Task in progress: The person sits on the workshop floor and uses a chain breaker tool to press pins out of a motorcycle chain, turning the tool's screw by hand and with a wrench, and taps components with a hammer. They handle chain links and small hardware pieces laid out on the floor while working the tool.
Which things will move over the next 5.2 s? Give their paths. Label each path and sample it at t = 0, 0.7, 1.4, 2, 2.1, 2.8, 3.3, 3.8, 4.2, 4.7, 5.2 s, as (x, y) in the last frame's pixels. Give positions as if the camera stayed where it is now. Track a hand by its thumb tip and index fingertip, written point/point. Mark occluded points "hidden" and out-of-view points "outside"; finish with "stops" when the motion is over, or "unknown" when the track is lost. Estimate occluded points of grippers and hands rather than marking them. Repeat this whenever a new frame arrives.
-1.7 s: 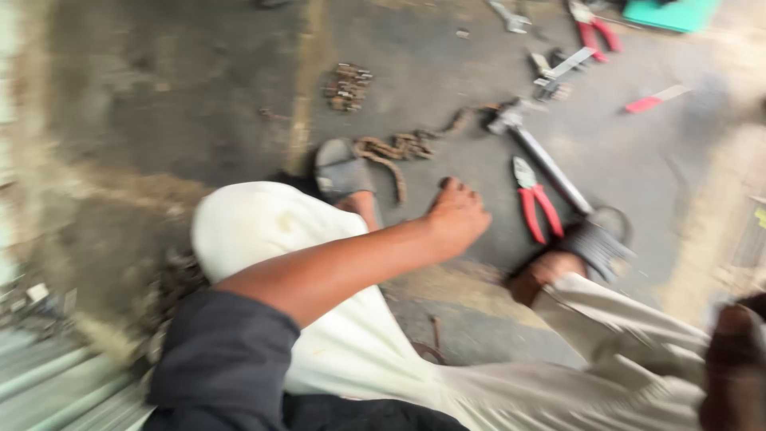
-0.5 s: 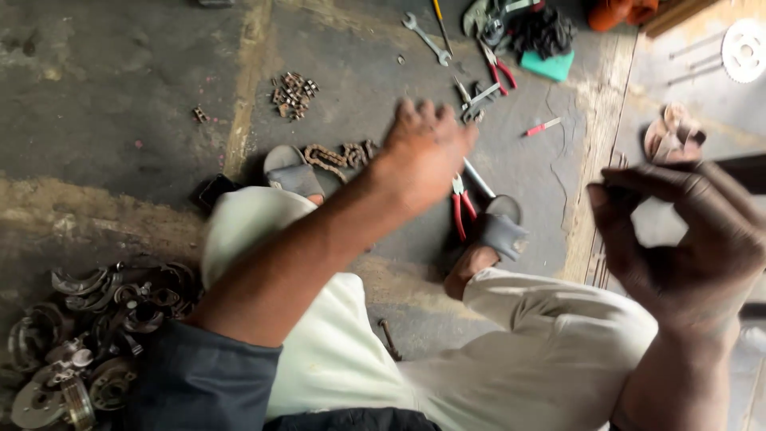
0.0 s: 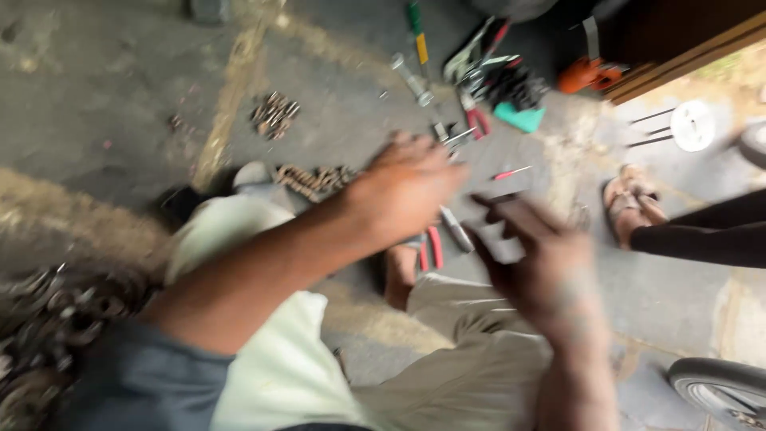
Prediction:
rusty motorcycle chain: (317, 181) (304, 211) (295, 233) (320, 231) (319, 233) (308, 238) (309, 238) (323, 222) (335, 215) stops
silver chain breaker screw with T-handle: (449, 136) (449, 136) (445, 122) (445, 126) (445, 125) (418, 102) (406, 110) hidden hidden hidden hidden
left hand: (431, 196)/(460, 168) (396, 167)/(405, 150) (388, 198)/(394, 196) (392, 202)/(390, 196) (394, 200)/(390, 197) (388, 198)/(387, 186) (391, 196)/(388, 188) (417, 138)/(403, 125) (434, 142)/(416, 128) (439, 156)/(419, 140) (453, 147)/(430, 128)
right hand: (477, 235)/(477, 202) (404, 344)/(385, 301) (453, 179)/(441, 171) (459, 180)/(447, 173) (456, 181)/(449, 173) (417, 175)/(415, 167) (413, 180)/(411, 171) (411, 188)/(409, 176) (415, 180)/(410, 172) (409, 180)/(407, 173) (417, 183)/(416, 176)

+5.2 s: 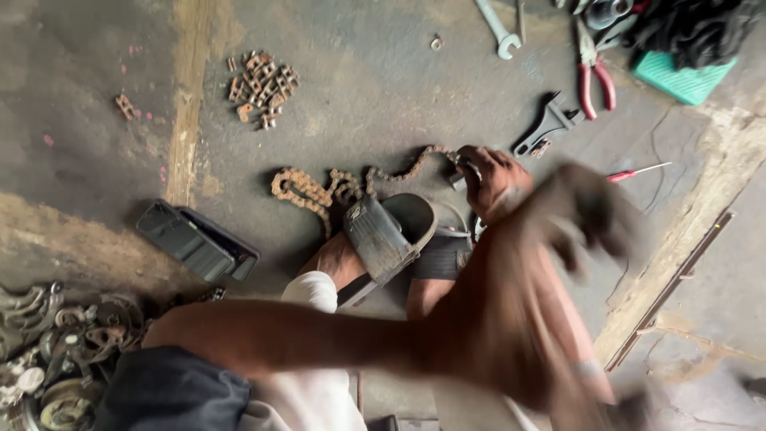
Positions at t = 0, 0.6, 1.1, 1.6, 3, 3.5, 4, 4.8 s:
rusty motorcycle chain: (341, 184) (327, 187) (317, 191) (326, 193) (332, 194) (331, 195) (331, 194) (323, 191)
left hand: (538, 238)/(506, 172) (461, 160)/(448, 124) (438, 145)/(435, 146) (436, 147)/(433, 158) (445, 148)/(440, 152) (444, 150)/(441, 154) (449, 161)/(452, 146) (450, 163)/(452, 142)
right hand: (462, 167)/(464, 154) (459, 176)/(459, 150) (460, 164)/(463, 149) (459, 165)/(459, 150) (458, 167)/(460, 153) (458, 167)/(460, 153) (458, 167)/(459, 152) (515, 159)/(511, 141)

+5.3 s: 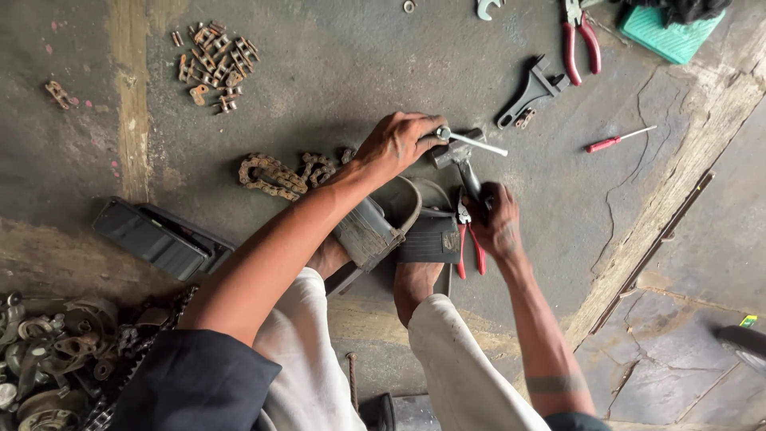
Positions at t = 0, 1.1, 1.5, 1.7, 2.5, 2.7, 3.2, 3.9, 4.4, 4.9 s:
rusty motorcycle chain: (305, 171) (302, 166) (300, 169) (302, 170) (301, 172) (302, 169) (299, 171) (303, 173) (290, 168) (265, 167)
steel-handled hammer: (468, 176) (569, 214) (504, 192) (512, 187) (627, 263) (470, 187) (515, 199) (533, 215) stops
silver chain breaker screw with T-handle: (450, 135) (450, 130) (439, 123) (445, 129) (447, 135) (441, 126) (428, 88) (454, 186) (459, 177) (445, 166)
left hand: (442, 142)/(443, 120) (439, 138)/(443, 114) (437, 133)/(437, 114) (438, 139)/(438, 119) (438, 142)/(441, 122) (438, 136)/(443, 120) (436, 112)/(425, 114) (435, 172)/(450, 164) (421, 123)/(422, 99) (429, 97)/(423, 94)
right hand: (465, 202)/(480, 190) (510, 236)/(517, 215) (498, 213)/(531, 178) (502, 209)/(536, 174) (531, 259)/(527, 249) (478, 225)/(483, 211) (502, 209)/(532, 187) (450, 203)/(471, 173) (460, 188)/(469, 171) (447, 196)/(443, 181)

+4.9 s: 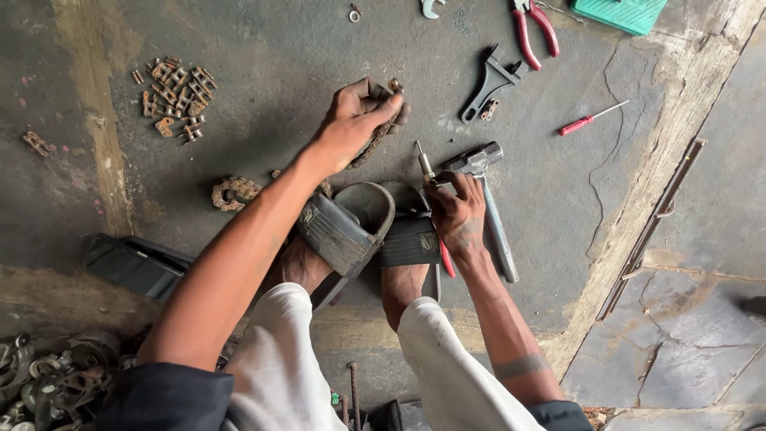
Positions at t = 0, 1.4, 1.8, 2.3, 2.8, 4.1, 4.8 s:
rusty motorcycle chain: (251, 192) (279, 189) (296, 168) outside hidden (443, 368) outside
silver chain breaker screw with T-handle: (427, 168) (439, 148) (496, 166) hidden outside (613, 392) outside
left hand: (397, 103)/(391, 101) (373, 117)/(373, 98) (362, 111)/(353, 96) outside unknown
right hand: (434, 196)/(428, 183) (433, 177)/(425, 162) (505, 202)/(517, 179) unknown

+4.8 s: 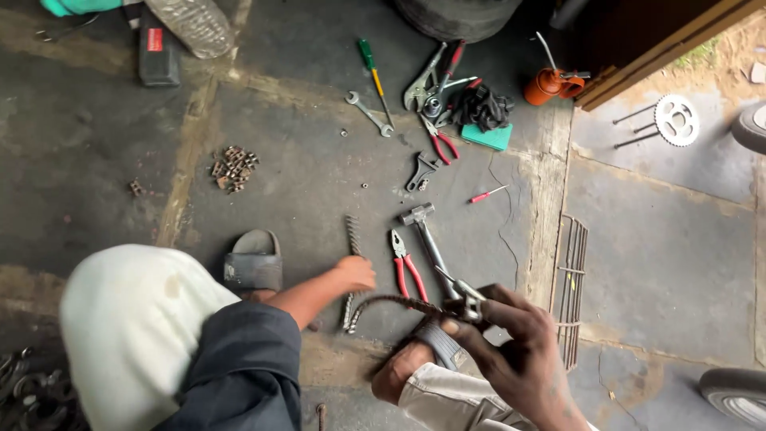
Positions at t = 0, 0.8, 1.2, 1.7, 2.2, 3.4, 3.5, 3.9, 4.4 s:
rusty motorcycle chain: (357, 305) (426, 262) (384, 252) (388, 335) (377, 278) (454, 269) (453, 272) (407, 252) (439, 270)
silver chain breaker screw with T-handle: (464, 296) (478, 275) (477, 257) (493, 248) (486, 259) (473, 254) (469, 254) (465, 252) (466, 268)
black chain breaker body: (421, 170) (425, 131) (449, 132) outside hidden (465, 401) (466, 397) outside (428, 422)
left hand: (362, 280)/(358, 283) (426, 181)/(408, 159) (439, 178)/(435, 159) (421, 264)/(426, 243) (437, 300)/(434, 264) (448, 291)/(438, 252) (446, 289)/(439, 258) (437, 282)/(444, 261) (447, 270)/(439, 260)
right hand: (447, 327)/(457, 313) (455, 299)/(462, 278) (460, 280)/(464, 264) (463, 271)/(475, 260) (466, 278)/(469, 267) (454, 278)/(460, 260) (450, 281)/(457, 260) (445, 275)/(451, 257) (443, 272)/(443, 251)

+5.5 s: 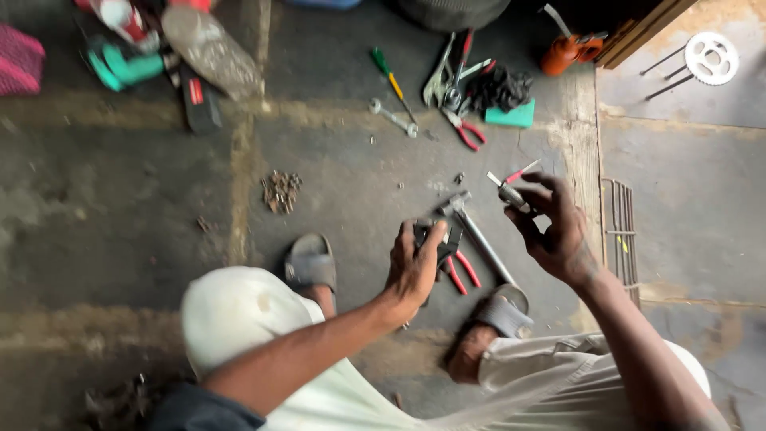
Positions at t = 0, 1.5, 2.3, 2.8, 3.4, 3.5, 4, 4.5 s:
rusty motorcycle chain: (413, 305) (396, 316) (389, 330) (399, 312) (397, 310) (398, 310) (400, 307) (402, 305)
silver chain breaker screw with T-handle: (511, 195) (467, 251) (458, 245) stops
black chain breaker body: (438, 239) (417, 243) stops
left hand: (443, 225)/(434, 233) (420, 227)/(411, 236) (415, 228)/(407, 230) (417, 231)/(409, 232) stops
right hand: (513, 212)/(525, 184) (471, 265)/(470, 241) (464, 257)/(463, 237) (463, 256)/(464, 237) (461, 261)/(464, 246) stops

